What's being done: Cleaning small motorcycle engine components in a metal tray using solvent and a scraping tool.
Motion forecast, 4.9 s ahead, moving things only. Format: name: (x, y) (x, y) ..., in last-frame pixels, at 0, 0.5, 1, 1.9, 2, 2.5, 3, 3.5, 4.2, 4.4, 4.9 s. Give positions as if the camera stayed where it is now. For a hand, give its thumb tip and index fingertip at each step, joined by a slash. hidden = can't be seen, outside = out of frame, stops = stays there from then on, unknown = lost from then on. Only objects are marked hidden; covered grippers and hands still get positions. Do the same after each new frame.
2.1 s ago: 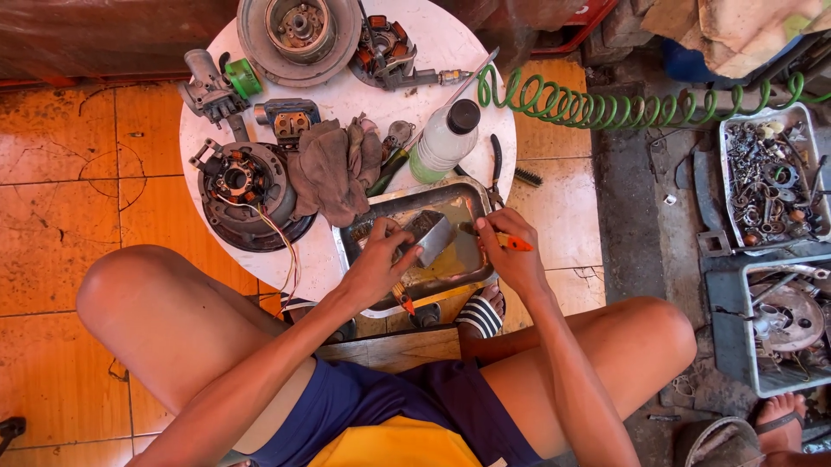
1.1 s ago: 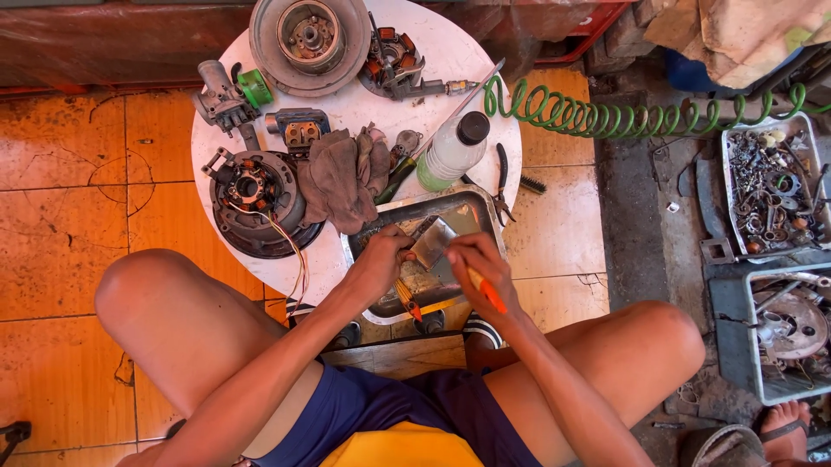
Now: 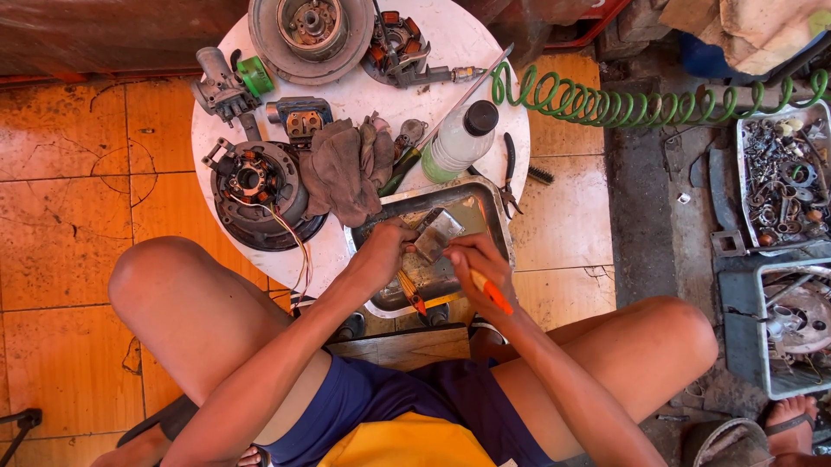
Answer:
paintbrush with orange-tipped handle: (478, 279) (492, 271) (500, 256) (489, 293) (488, 296) (520, 250) (504, 274) (512, 262) (492, 248) (488, 250) (484, 248)
left hand: (404, 247)/(417, 226) (411, 243)/(420, 235) (417, 248)/(419, 243) (428, 243)/(424, 241) (428, 243)/(425, 242) (429, 256)/(422, 243) (431, 249)/(423, 245) (432, 221)/(418, 240) (415, 222)/(421, 233) (414, 225)/(422, 232) (413, 229)/(423, 233)
right hand: (456, 252)/(445, 255) (474, 244)/(457, 252) (481, 236)/(475, 248) (473, 263)/(460, 272) (470, 270)/(456, 279) (505, 225)/(494, 235) (484, 247)/(465, 263) (502, 237)/(477, 252) (471, 226)/(454, 242) (461, 228)/(449, 241) (459, 230)/(447, 249)

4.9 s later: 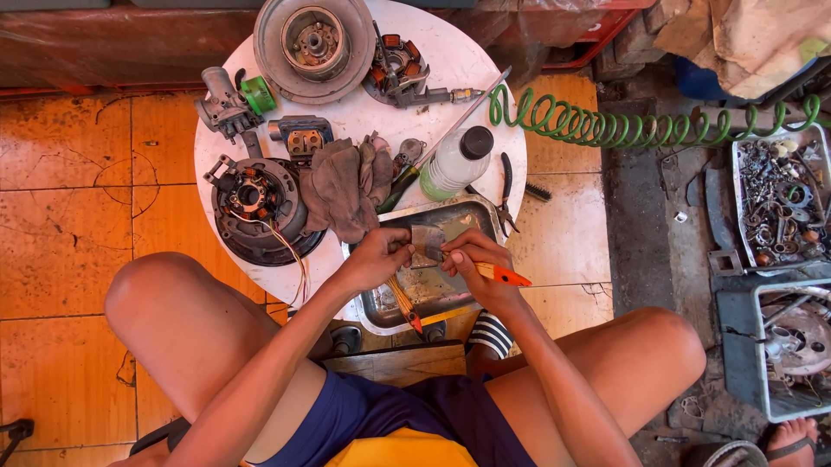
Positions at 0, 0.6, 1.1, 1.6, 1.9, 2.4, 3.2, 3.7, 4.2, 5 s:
paintbrush with orange-tipped handle: (480, 269) (473, 270) (489, 271) (493, 274) (509, 270) (493, 299) (472, 285) (480, 263) (509, 281) (490, 289)
left hand: (411, 247)/(421, 251) (416, 255)/(423, 250) (413, 257)/(419, 252) (414, 259)/(419, 254) (412, 260)/(417, 255) (407, 257)/(414, 257) (410, 256)/(415, 261) (411, 259)/(415, 264) (412, 258)/(417, 262) (416, 278)/(411, 264)
right hand: (456, 251)/(445, 269) (448, 253)/(439, 264) (467, 251)/(456, 268) (475, 255)/(460, 279) (495, 246)/(484, 273) (479, 273)/(463, 281) (449, 267)/(441, 279) (459, 238)/(445, 257) (501, 253)/(474, 272) (481, 264)/(464, 284)

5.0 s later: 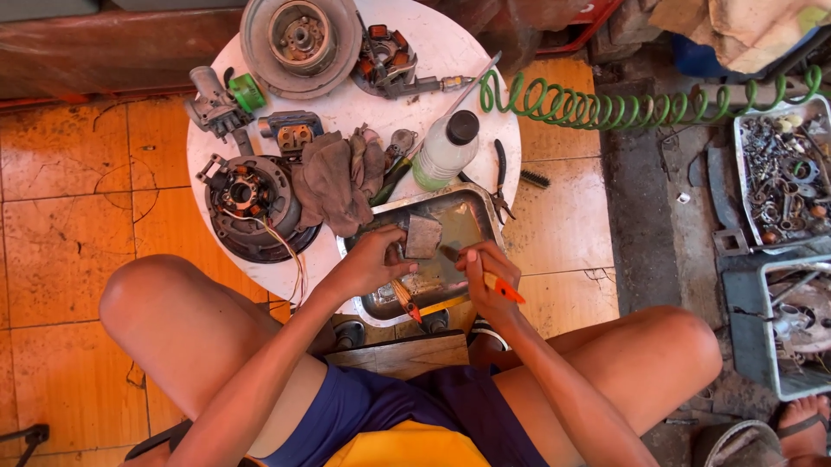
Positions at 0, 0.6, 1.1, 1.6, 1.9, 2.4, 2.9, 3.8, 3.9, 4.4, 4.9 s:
paintbrush with orange-tipped handle: (484, 276) (504, 247) (494, 251) (492, 262) (490, 264) (488, 261) (468, 277) (476, 271) (471, 277) (464, 288) (471, 276)
left hand: (411, 269)/(406, 255) (422, 256)/(415, 251) (421, 244)/(420, 253) (418, 232)/(419, 240) (415, 235)/(417, 241) (410, 242)/(413, 241) (403, 252)/(409, 246) (405, 243)/(415, 239) (407, 243)/(417, 239) (401, 244)/(410, 243) (403, 245)/(412, 246)
right hand: (474, 252)/(458, 273) (492, 223)/(476, 244) (485, 228)/(469, 249) (479, 239)/(458, 260) (477, 241)/(459, 263) (477, 235)/(467, 248) (442, 256)/(431, 270) (462, 246)/(441, 267) (451, 252)/(433, 274) (438, 265)/(425, 283) (449, 253)/(435, 275)

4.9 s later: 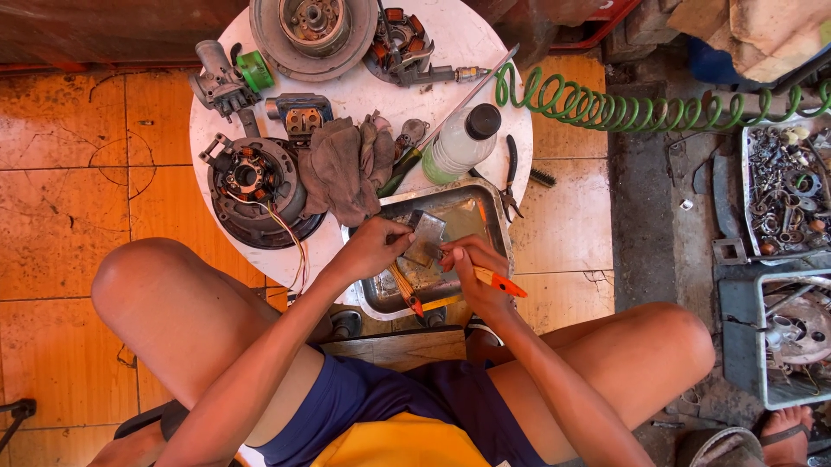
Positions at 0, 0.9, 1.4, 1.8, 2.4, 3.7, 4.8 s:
paintbrush with orange-tipped handle: (479, 272) (492, 246) (505, 246) (502, 257) (510, 248) (466, 279) (475, 272)
left hand: (409, 237)/(418, 238) (408, 240)/(416, 244) (411, 248)/(415, 247) (412, 253)/(410, 251) (411, 266)/(407, 257) (423, 216)/(424, 227) (425, 217)/(428, 223)
right hand: (459, 248)/(442, 269) (483, 219)/(457, 236) (495, 225)/(492, 230) (493, 237)/(481, 248) (505, 227)/(495, 235) (451, 260)/(444, 256) (459, 252)/(453, 250)

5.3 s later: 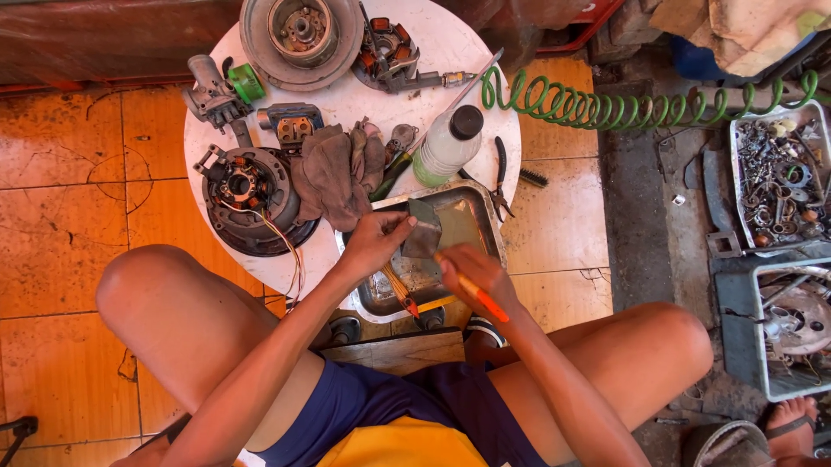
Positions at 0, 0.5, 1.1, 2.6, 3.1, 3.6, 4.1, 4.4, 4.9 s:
paintbrush with orange-tipped handle: (464, 280) (454, 299) (451, 281) (460, 281) (482, 255) (478, 278) (449, 286) stops
right hand: (438, 262)/(435, 258) (430, 273)/(429, 265) (439, 262)/(432, 250) (444, 262)/(438, 253) (473, 237)/(482, 230) (460, 256)/(467, 248) (435, 269)/(428, 266) (424, 278)/(420, 272) (430, 273)/(423, 271)

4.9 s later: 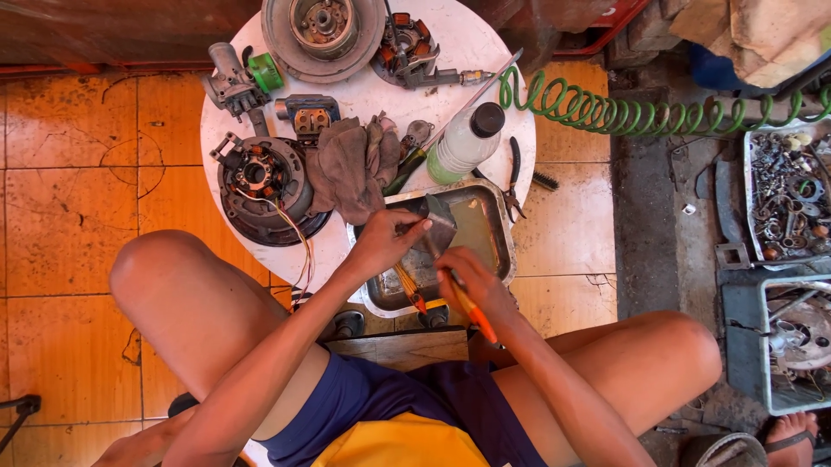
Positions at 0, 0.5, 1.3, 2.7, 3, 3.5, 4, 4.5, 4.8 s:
paintbrush with orange-tipped handle: (458, 288) (476, 286) (495, 282) (515, 243) (512, 245) (506, 247) (491, 260) (468, 279) (471, 268)
left hand: (431, 220)/(433, 226) (427, 217)/(432, 224) (421, 226)/(420, 234) (438, 242)/(436, 215) (444, 256)/(423, 208) (425, 261)/(418, 213) (435, 256)/(419, 214) (422, 263)/(416, 220) (421, 262)/(416, 222)
right hand: (441, 270)/(434, 267) (459, 262)/(453, 260) (478, 258)/(471, 260) (500, 234)/(492, 229) (497, 233)/(490, 231) (490, 234)/(482, 234) (477, 244)/(475, 234) (441, 257)/(434, 245) (447, 249)/(437, 242)

